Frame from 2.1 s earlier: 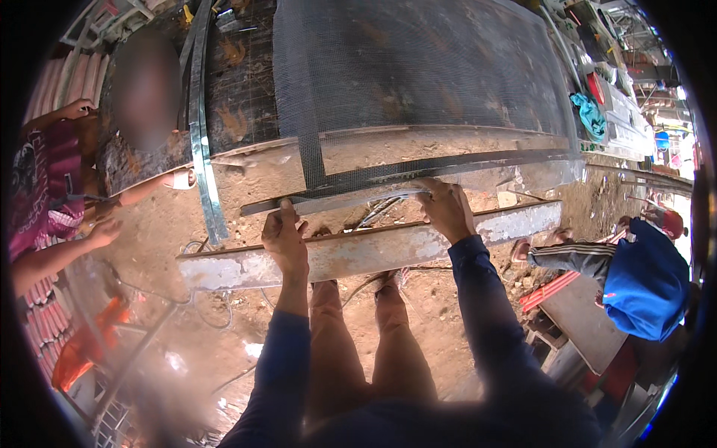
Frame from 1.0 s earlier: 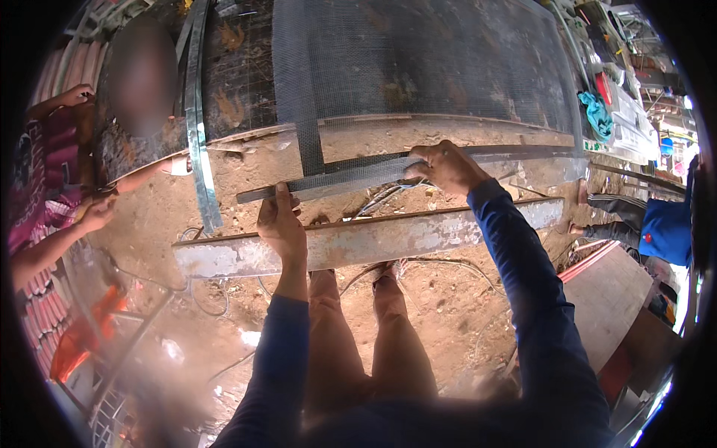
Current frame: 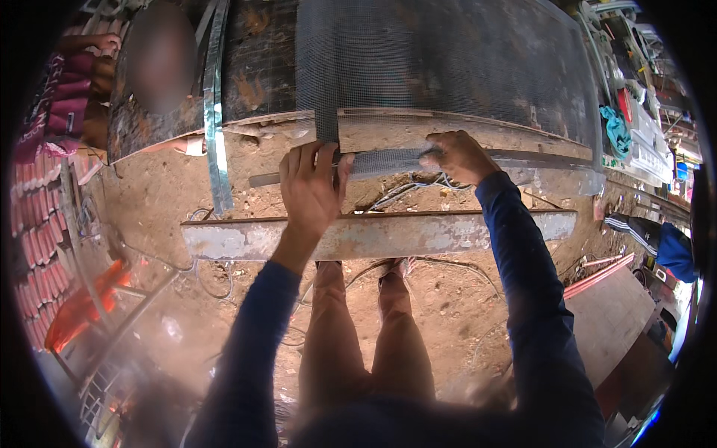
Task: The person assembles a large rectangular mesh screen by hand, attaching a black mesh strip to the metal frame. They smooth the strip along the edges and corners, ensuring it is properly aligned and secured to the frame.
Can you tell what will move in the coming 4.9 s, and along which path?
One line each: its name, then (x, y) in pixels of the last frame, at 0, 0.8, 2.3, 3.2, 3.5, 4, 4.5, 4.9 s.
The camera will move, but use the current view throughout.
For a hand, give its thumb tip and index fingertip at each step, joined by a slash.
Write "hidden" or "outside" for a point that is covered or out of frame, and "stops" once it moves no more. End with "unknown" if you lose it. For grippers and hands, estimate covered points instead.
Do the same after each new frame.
large gray wire mesh sheet: (446, 62) (445, 67) (454, 46) (473, 43) (486, 47) (468, 56) (459, 75) (453, 84)
left hand: (345, 156)/(328, 154) (341, 143)/(323, 154) (344, 147)/(328, 135) (353, 177)/(352, 153) (339, 188)/(354, 152) (329, 188)/(350, 152) (335, 189)/(357, 150) (335, 188)/(356, 150)
right hand: (419, 160)/(423, 140) (420, 161)/(425, 141) (418, 159)/(428, 144) (415, 163)/(430, 142) (408, 163)/(418, 141) (438, 174)/(433, 154) (469, 151)/(465, 141) (463, 149)/(462, 134)

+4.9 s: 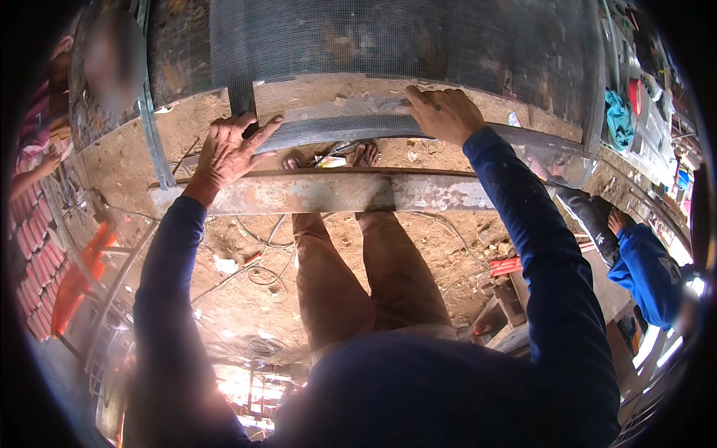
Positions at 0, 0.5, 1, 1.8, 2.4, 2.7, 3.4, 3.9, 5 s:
large gray wire mesh sheet: (403, 39) (391, 28) (387, 19) (418, 26) (415, 14) (405, 9) (409, 11) (411, 21) (393, 5)
left hand: (267, 155)/(280, 120) (274, 152)/(281, 115) (279, 145)/(283, 109) (274, 147)/(278, 109) (275, 145)/(277, 104) (330, 150)/(338, 116) (355, 139)/(373, 112) (352, 143)/(370, 115) (332, 122)/(327, 122)
right hand: (411, 114)/(413, 95) (413, 107)/(417, 92) (419, 110)/(426, 101) (407, 109)/(413, 94) (406, 108)/(411, 91) (408, 106)/(415, 89) (412, 106)/(414, 86) (402, 147)/(388, 116) (419, 133)/(389, 112)

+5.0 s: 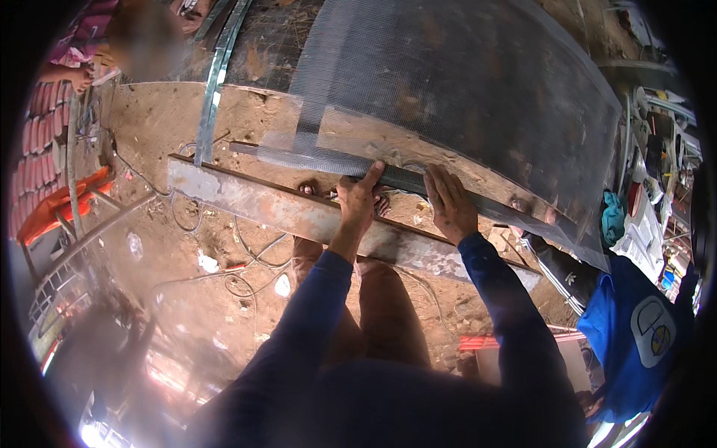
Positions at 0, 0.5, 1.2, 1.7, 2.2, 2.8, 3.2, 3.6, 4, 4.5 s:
left hand: (378, 165)/(371, 164) (342, 164)/(341, 159) (296, 158)/(303, 150) (296, 154)/(300, 152) (303, 156)/(309, 151) (298, 156)/(307, 152) (280, 152)/(286, 151) (267, 153)/(280, 146) (272, 151)/(284, 149) (308, 156)/(311, 150)

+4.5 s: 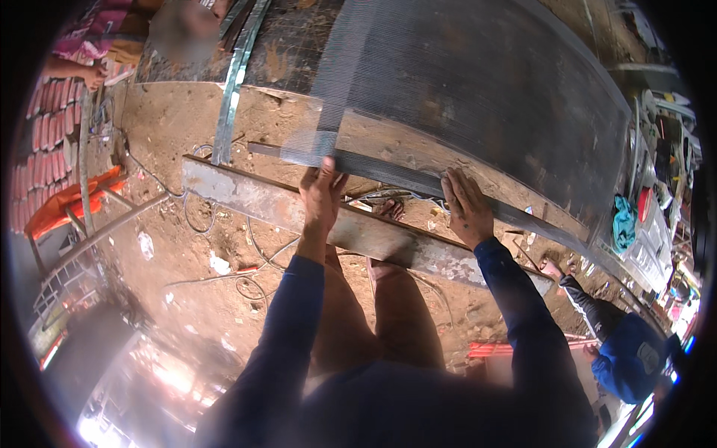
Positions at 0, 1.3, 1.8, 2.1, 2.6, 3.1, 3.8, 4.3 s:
large gray wire mesh sheet: (476, 90) (495, 113) (515, 116) (519, 120) (522, 113) (507, 109) (514, 118) (500, 122)
left hand: (327, 158)/(329, 152) (420, 179)/(400, 165) (428, 176)/(411, 163) (419, 172)/(411, 164) (416, 172)/(411, 167) (418, 172)/(404, 168) (425, 172)/(410, 169) (431, 173)/(413, 168)
right hand: (458, 201)/(443, 177) (456, 200)/(444, 174) (500, 224)/(520, 197) (505, 222)/(507, 206) (507, 204)/(512, 184) (507, 205)/(515, 188) (478, 208)/(481, 172) (480, 206)/(479, 160)

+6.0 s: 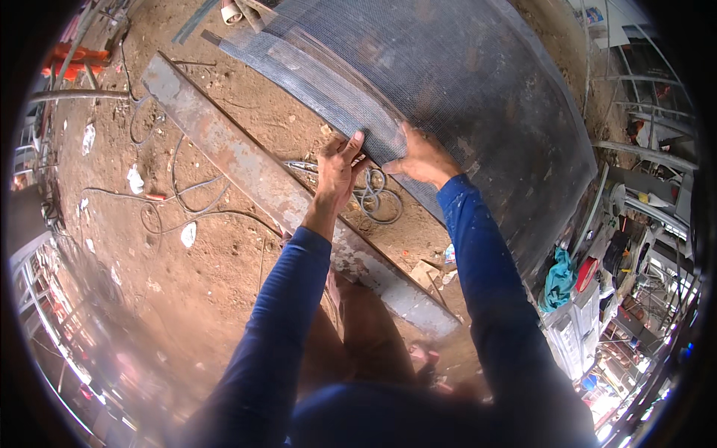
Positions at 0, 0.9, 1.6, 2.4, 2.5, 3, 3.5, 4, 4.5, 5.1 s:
large gray wire mesh sheet: (443, 90) (441, 94) (445, 99) (445, 103) (447, 106) (451, 101) (460, 110) (450, 118) (451, 119) (460, 123)
left hand: (359, 131)/(360, 135) (378, 139)/(368, 150) (385, 144)/(375, 156) (397, 157)/(389, 165) (398, 158)/(390, 166) (389, 152)/(385, 162) (394, 158)/(388, 161) (412, 173)/(399, 178) (404, 166)/(393, 172) (425, 188)/(412, 185)
right hand: (384, 167)/(405, 123) (391, 146)/(406, 139) (391, 144)/(406, 140) (409, 160)/(421, 151) (409, 160)/(422, 153) (410, 160)/(420, 154) (434, 191)/(446, 179) (433, 188)/(443, 180) (432, 189)/(446, 182) (447, 207)/(460, 202)

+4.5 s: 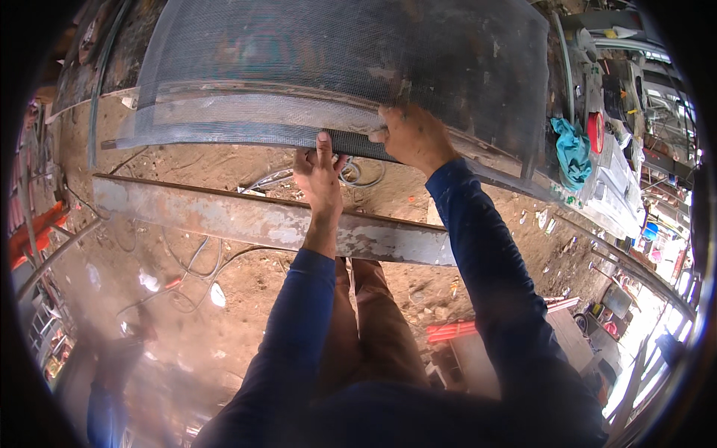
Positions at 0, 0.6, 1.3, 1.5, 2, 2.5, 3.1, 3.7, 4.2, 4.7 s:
large gray wire mesh sheet: (347, 56) (359, 53) (363, 55) (358, 55) (362, 54) (363, 51) (410, 60) (427, 61) stops
left hand: (329, 132)/(327, 142) (364, 139)/(355, 142) (369, 143)/(374, 149) (373, 149)/(372, 159) (381, 149)/(376, 159) (394, 150)/(388, 154) (406, 149)/(398, 154) (407, 148)/(394, 146) stops
right hand: (374, 135)/(386, 119) (398, 144)/(411, 130) (398, 155)/(399, 132) (397, 154)/(401, 135) (423, 162)/(432, 150) (431, 157)/(444, 150) (443, 169)/(446, 147) (448, 165)/(442, 133) (454, 162)/(448, 140) (455, 162)/(459, 138)

